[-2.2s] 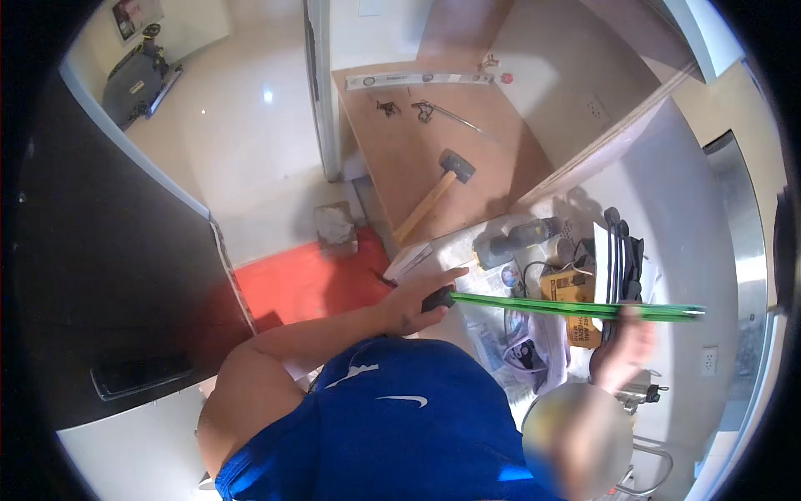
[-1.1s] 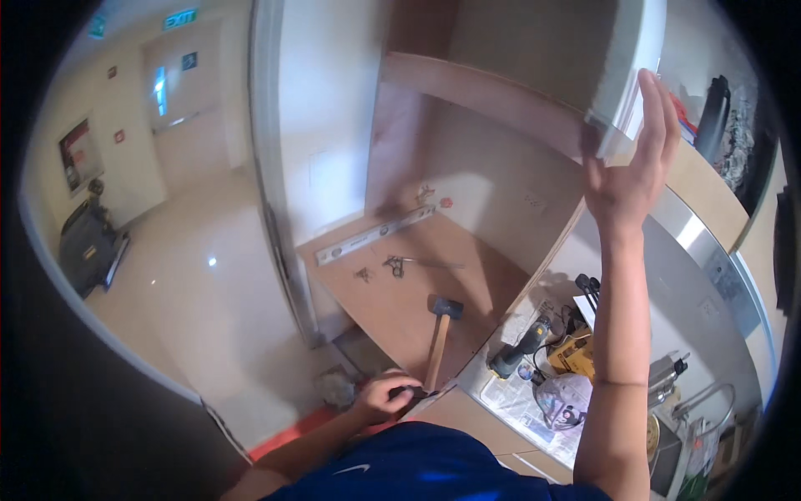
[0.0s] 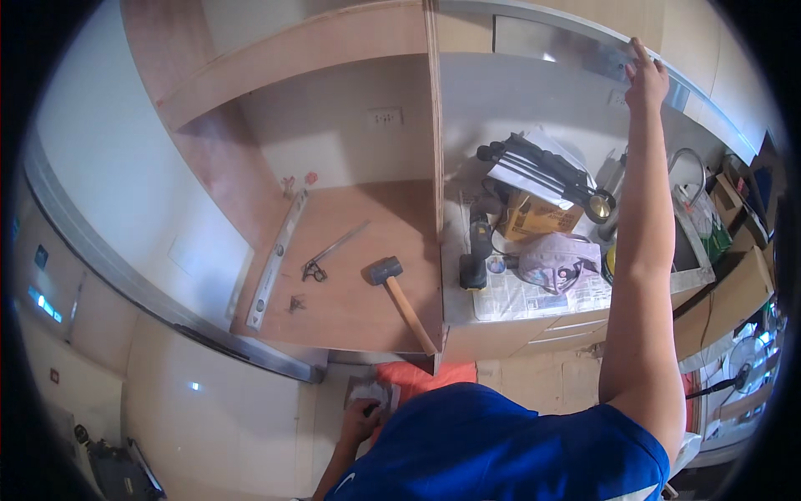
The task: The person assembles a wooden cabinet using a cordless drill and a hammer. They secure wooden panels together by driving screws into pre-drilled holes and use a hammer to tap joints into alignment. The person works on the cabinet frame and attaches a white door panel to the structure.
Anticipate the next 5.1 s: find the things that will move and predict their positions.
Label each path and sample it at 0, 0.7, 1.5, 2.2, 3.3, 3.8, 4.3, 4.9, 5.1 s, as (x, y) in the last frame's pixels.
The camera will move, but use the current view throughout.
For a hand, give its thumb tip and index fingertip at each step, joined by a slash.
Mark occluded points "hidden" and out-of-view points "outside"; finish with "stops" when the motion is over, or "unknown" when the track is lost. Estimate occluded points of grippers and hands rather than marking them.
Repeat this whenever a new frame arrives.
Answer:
black tape measure: (370, 408) (368, 411) (366, 425) (368, 411) (368, 414) (369, 411) (368, 415) (385, 307) (385, 299)
rubber mallet with wooden handle: (397, 294) (397, 294) (397, 283) (433, 103) (432, 104) (428, 105) (496, 196) (458, 321) (493, 301)
light wood cabinet door with white edge: (595, 15) (646, 68) (646, 68) (646, 68) (646, 68) (646, 68) hidden hidden hidden
left hand: (379, 410)/(376, 404) (381, 408)/(377, 403) (377, 424)/(372, 419) (378, 411)/(373, 406) (380, 415)/(374, 410) (379, 413)/(374, 409) (380, 415)/(374, 410) (393, 308)/(383, 293) (393, 298)/(379, 283)
right hand: (632, 39)/(644, 53) (566, 103)/(579, 97) (399, 298)/(399, 294) (438, 123)/(430, 97) (437, 130)/(422, 107) (432, 135)/(421, 109) (515, 229)/(502, 201) (475, 347)/(464, 321) (521, 331)/(501, 306)

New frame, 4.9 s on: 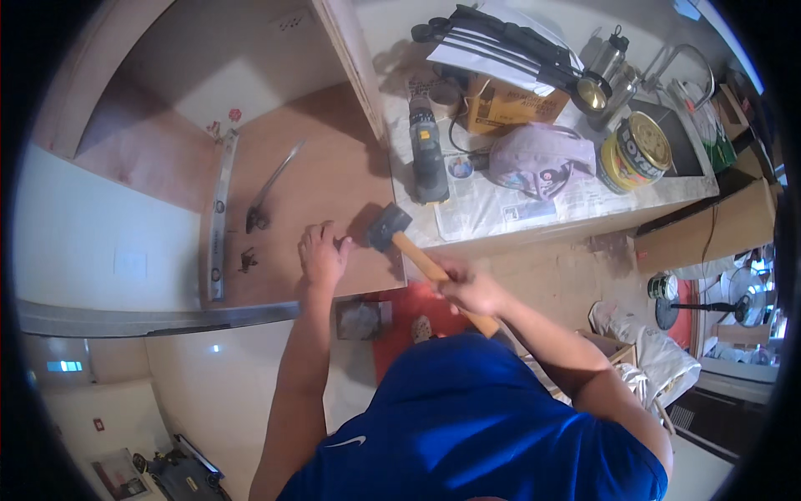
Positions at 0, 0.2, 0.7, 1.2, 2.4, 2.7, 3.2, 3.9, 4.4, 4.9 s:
rubber mallet with wooden handle: (416, 256) (452, 234) (413, 73) (413, 80) (391, 80) (384, 74) (428, 81) (378, 217) (347, 203) (338, 209)
left hand: (348, 240)/(333, 225) (346, 227)/(326, 213) (389, 148)/(375, 134) (405, 147)/(391, 142) (392, 150)/(380, 149) (392, 150)/(379, 148) (393, 154)/(378, 141) (287, 272)/(281, 270) (238, 240)/(236, 238) (260, 256)/(258, 256)
right hand: (440, 288)/(425, 253) (493, 277)/(466, 238) (402, 69)/(402, 78) (389, 68)/(386, 72) (383, 69)/(374, 73) (379, 63)/(371, 66) (435, 75)/(418, 76) (403, 247)/(385, 224) (367, 220)/(362, 198) (386, 228)/(392, 207)

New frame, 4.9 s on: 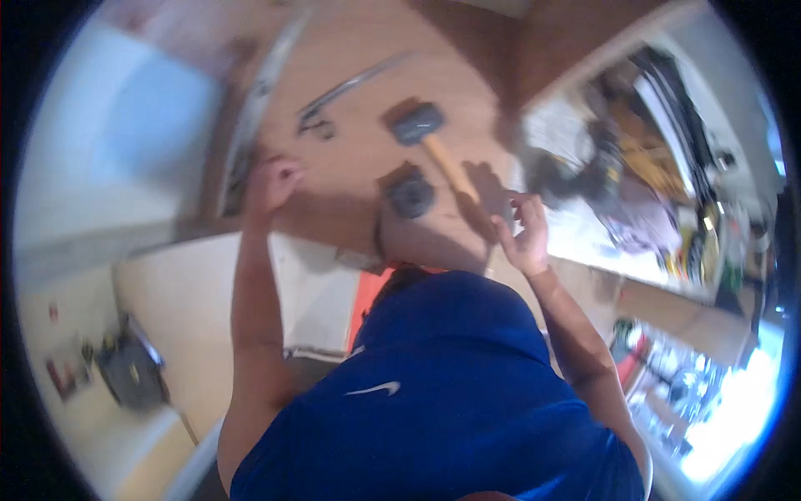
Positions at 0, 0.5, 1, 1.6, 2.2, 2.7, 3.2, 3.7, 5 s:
grey and yellow cordless drill: (591, 173) (591, 170) (536, 191) (528, 185) (527, 185) (525, 184) (525, 182) (524, 182) (573, 240)
left hand: (299, 172)/(295, 170) (360, 132)/(367, 124) (531, 158)/(509, 169) (522, 159)/(493, 166) (524, 159)/(488, 165) (522, 158)/(486, 164) (523, 157)/(486, 162) (522, 156)/(486, 161) (277, 156)/(277, 149)
right hand: (497, 217)/(513, 197) (548, 175)/(565, 162) (548, 197)/(546, 181) (537, 190)/(537, 178) (534, 188)/(534, 184) (532, 186)/(532, 184) (531, 185)/(531, 185) (530, 184)/(530, 183) (557, 255)/(565, 240)

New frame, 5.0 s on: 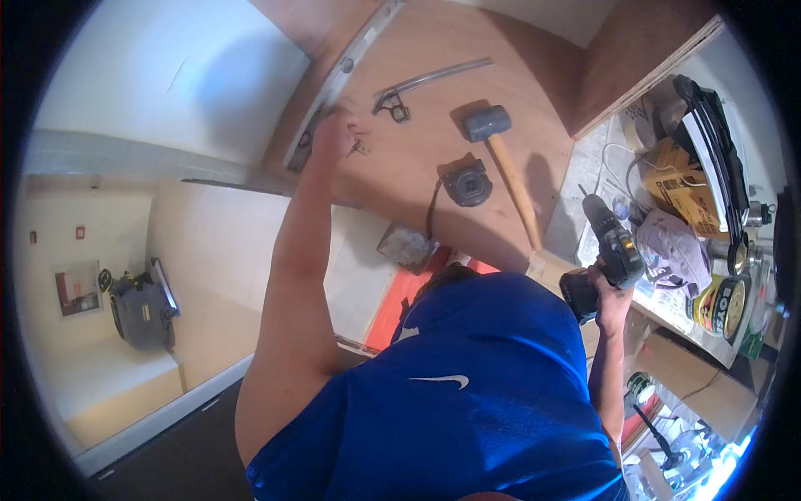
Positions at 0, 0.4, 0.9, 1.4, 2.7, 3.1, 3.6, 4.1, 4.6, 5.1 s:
grey and yellow cordless drill: (612, 252) (633, 265) (615, 292) (606, 295) (586, 236) (574, 207) (573, 204) stops
small dark screw: hidden (379, 105) (562, 195) (559, 205) (571, 171) (566, 153) (567, 151) (566, 151) (569, 146) (574, 147)
left hand: (354, 128)/(355, 122) (389, 118)/(390, 114) (556, 182)/(562, 187) (559, 198)/(560, 203) (578, 160)/(579, 168) (568, 151)/(566, 159) (566, 144)/(565, 152) (564, 143)/(564, 150) (564, 137)/(568, 148) (557, 123)/(582, 155)
right hand: (595, 269)/(605, 258) (623, 273)/(619, 266) (587, 322)/(611, 284) (582, 320)/(603, 285) (575, 255)/(607, 218) (581, 235)/(592, 183) (581, 230)/(589, 179) stops

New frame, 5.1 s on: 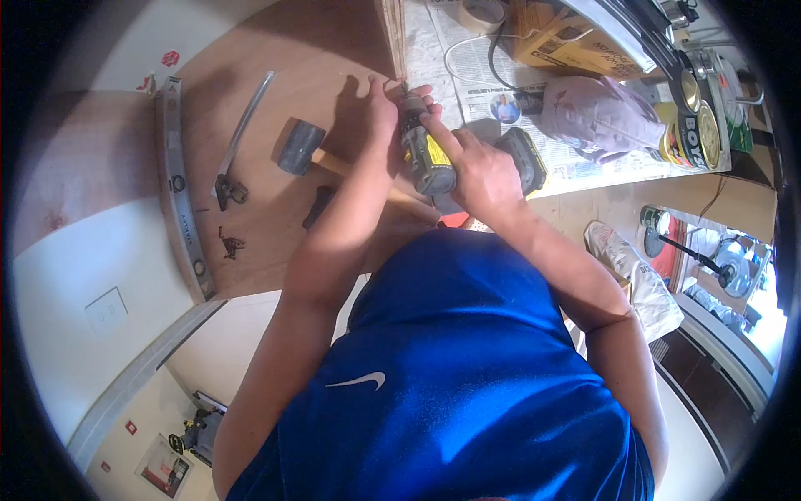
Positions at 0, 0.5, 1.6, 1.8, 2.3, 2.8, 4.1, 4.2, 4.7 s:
left hand: (370, 79)/(420, 87) (372, 78)/(410, 87) (371, 71)/(415, 85) (373, 71)/(420, 84) (429, 64)/(383, 73) (404, 67)/(387, 72) (406, 65)/(393, 54) (406, 64)/(393, 54) (403, 64)/(389, 59)
right hand: (463, 173)/(429, 117) (465, 171)/(429, 114) (466, 172)/(429, 111) (464, 174)/(431, 110) (460, 170)/(427, 112) (450, 166)/(422, 116) (429, 176)/(422, 112) (428, 173)/(426, 108) (448, 153)/(410, 116)

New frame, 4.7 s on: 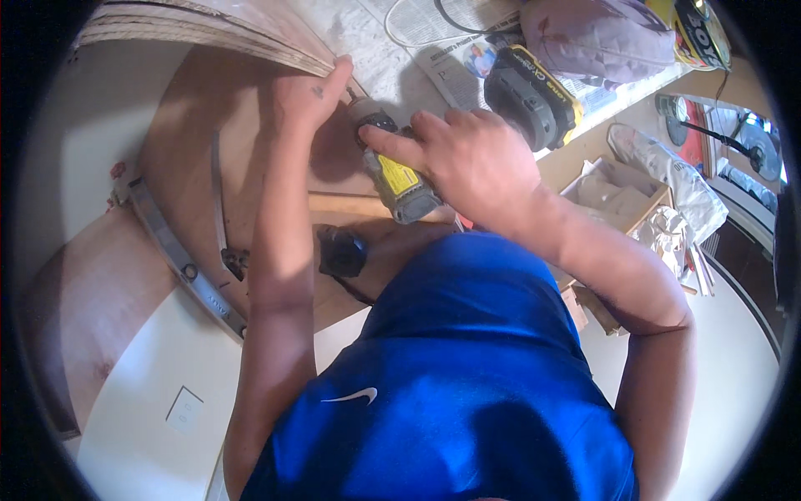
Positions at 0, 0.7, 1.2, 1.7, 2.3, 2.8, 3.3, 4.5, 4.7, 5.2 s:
grey and yellow cordless drill: (405, 169) (396, 163) (395, 157) (390, 164) (385, 168) (384, 164) (380, 165) (376, 158) stops
left hand: (342, 58)/(326, 58) (346, 62)/(328, 70) (344, 59)/(334, 71) (342, 66)/(329, 76) (343, 61)/(332, 71) (345, 63)/(332, 72) (339, 63)/(325, 73) (342, 64)/(333, 75) stops
right hand: (435, 155)/(372, 132) (429, 151)/(372, 120) (423, 151)/(376, 115) (415, 155)/(377, 121) (409, 160)/(375, 126) (410, 156)/(370, 119) (411, 157)/(368, 118) (395, 147)/(365, 118) (395, 145)/(366, 119) (400, 148)/(357, 117)

